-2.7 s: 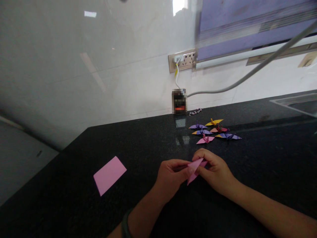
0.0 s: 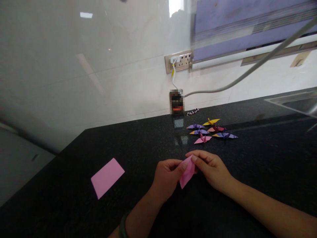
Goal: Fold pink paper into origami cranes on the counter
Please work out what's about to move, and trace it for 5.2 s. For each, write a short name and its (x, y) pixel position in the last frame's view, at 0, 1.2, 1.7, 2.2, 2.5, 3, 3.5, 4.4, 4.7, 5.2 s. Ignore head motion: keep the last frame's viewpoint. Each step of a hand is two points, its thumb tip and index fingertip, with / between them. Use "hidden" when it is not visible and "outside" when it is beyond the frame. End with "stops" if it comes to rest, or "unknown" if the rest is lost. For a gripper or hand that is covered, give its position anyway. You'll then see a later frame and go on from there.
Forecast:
left hand: (187, 165)/(191, 164) (185, 166)/(189, 167) (186, 168)/(189, 170) (187, 168)/(189, 172) (186, 167)/(188, 171) (186, 168)/(189, 172) (184, 167)/(187, 171) (184, 166)/(187, 169) (184, 166)/(187, 170) (185, 166)/(186, 163)
right hand: (192, 157)/(186, 157) (187, 166)/(187, 162) (187, 165)/(187, 167) (190, 165)/(188, 169) (190, 165)/(189, 168) (191, 166)/(190, 169) (192, 163)/(191, 167) (193, 160)/(192, 164) (193, 159)/(188, 158) (191, 166)/(191, 168)

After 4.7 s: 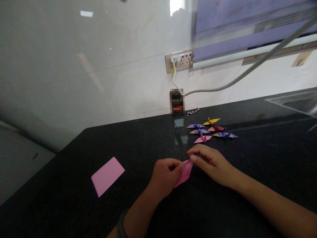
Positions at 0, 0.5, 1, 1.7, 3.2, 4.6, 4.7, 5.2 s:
pink folded origami paper: (185, 172) (186, 173) (181, 155) (177, 166) (182, 172) (184, 174) stops
left hand: (184, 165)/(187, 168) (184, 165)/(185, 162) (183, 160)/(171, 143) (174, 156)/(179, 156) (178, 159)/(182, 160) (178, 158)/(183, 163) stops
right hand: (193, 158)/(188, 157) (191, 164)/(191, 167) (188, 157)/(189, 162) (183, 169)/(186, 177) (183, 166)/(184, 166) (183, 165)/(181, 167) (183, 166)/(182, 168) (183, 167)/(184, 169)

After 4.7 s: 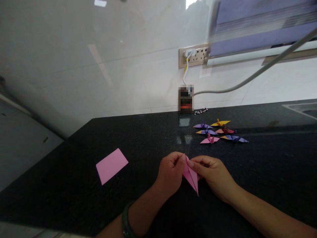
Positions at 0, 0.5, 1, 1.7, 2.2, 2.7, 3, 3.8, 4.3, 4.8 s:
left hand: (185, 156)/(189, 162) (185, 157)/(189, 163) (184, 154)/(189, 165) (190, 159)/(191, 166) (190, 159)/(191, 166) (185, 155)/(188, 162) (194, 164)/(191, 164) (194, 165)/(190, 163) (188, 158)/(188, 161) (191, 163)/(188, 165)

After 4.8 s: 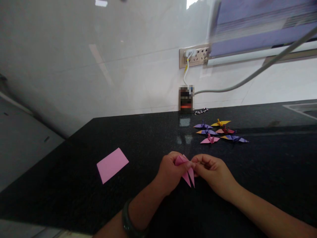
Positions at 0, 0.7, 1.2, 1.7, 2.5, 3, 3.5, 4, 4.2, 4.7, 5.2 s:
pink folded origami paper: (187, 169) (186, 169) (187, 169) (186, 169) (192, 162) (195, 163) (196, 164) (195, 167) (195, 168) stops
left hand: (191, 163)/(188, 165) (190, 161)/(189, 164) (188, 158)/(191, 163) (176, 148)/(188, 155) (183, 150)/(186, 153) (195, 167)/(197, 160) (197, 171)/(196, 160) (192, 158)/(195, 159) (196, 162)/(197, 159) (195, 161)/(196, 161) (195, 161)/(198, 165)
right hand: (191, 165)/(191, 167) (191, 165)/(192, 165) (192, 165)/(192, 167) (191, 166)/(193, 167) (196, 156)/(196, 161) (193, 159)/(194, 164) (197, 154)/(195, 164) (196, 156)/(194, 166) (196, 157)/(195, 168) (197, 158)/(194, 157) (198, 157)/(194, 158)

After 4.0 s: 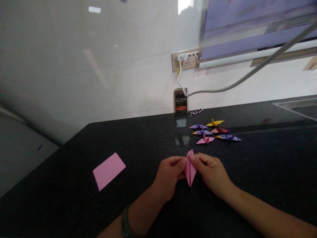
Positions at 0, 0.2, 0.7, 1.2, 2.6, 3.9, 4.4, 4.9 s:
pink folded origami paper: (190, 168) (190, 169) (189, 170) (189, 171) (188, 172) (188, 173) (189, 175) (190, 176)
left hand: (186, 159)/(190, 160) (190, 163)/(192, 160) (190, 162)/(191, 162) (189, 162)/(193, 166) (188, 163)/(192, 171) (188, 163)/(189, 169) (189, 164)/(191, 170) (190, 165)/(191, 171)
right hand: (191, 157)/(190, 167) (190, 158)/(190, 169) (192, 159)/(189, 158) (193, 158)/(190, 159) (194, 158)/(190, 157) (189, 162)/(189, 166) stops

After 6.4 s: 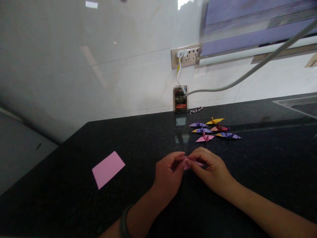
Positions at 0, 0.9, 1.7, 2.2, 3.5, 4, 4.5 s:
pink folded origami paper: (188, 163) (187, 163) (185, 162) (183, 161) (187, 165) (185, 163) (188, 169)
left hand: (186, 163)/(186, 154) (187, 164)/(188, 157) (184, 163)/(183, 150) (186, 157)/(187, 157) (192, 164)/(193, 163) (191, 164)/(190, 167) (193, 169)/(192, 174)

